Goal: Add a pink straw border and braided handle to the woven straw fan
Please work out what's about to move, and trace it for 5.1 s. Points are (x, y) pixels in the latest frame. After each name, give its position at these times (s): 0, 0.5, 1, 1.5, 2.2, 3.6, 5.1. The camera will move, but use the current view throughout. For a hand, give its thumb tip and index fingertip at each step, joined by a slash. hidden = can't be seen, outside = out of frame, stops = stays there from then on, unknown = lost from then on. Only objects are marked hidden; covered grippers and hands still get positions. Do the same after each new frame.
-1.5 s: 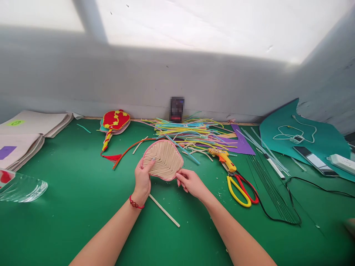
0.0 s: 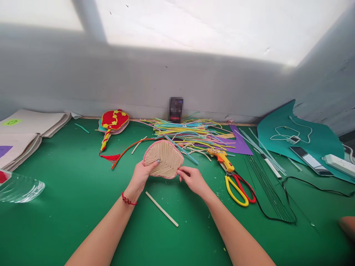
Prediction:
woven straw fan with pink border and handle: (164, 159) (164, 158) (165, 159) (164, 158) (165, 155) (174, 176) (176, 170)
left hand: (160, 161)/(158, 157) (156, 156)/(159, 156) (159, 158)/(158, 158) (158, 157)/(159, 157) (155, 156)/(158, 152) (175, 173)/(174, 167) (163, 160)/(163, 158)
right hand: (177, 171)/(177, 178) (179, 169)/(176, 174) (178, 170)/(177, 177) (179, 170)/(177, 175) (174, 170)/(173, 174) (180, 170)/(179, 170) (189, 160)/(186, 162)

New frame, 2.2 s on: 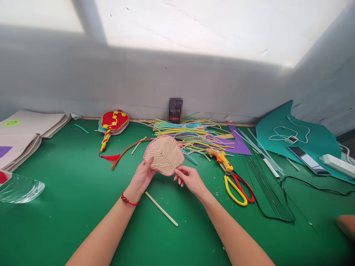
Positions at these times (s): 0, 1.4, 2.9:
woven straw fan with pink border and handle: (164, 155) (174, 176) (175, 170)
left hand: (155, 156)/(158, 152) (175, 173)/(174, 167) (163, 160)/(163, 158)
right hand: (174, 170)/(173, 175) (179, 170)/(179, 170) (189, 160)/(185, 162)

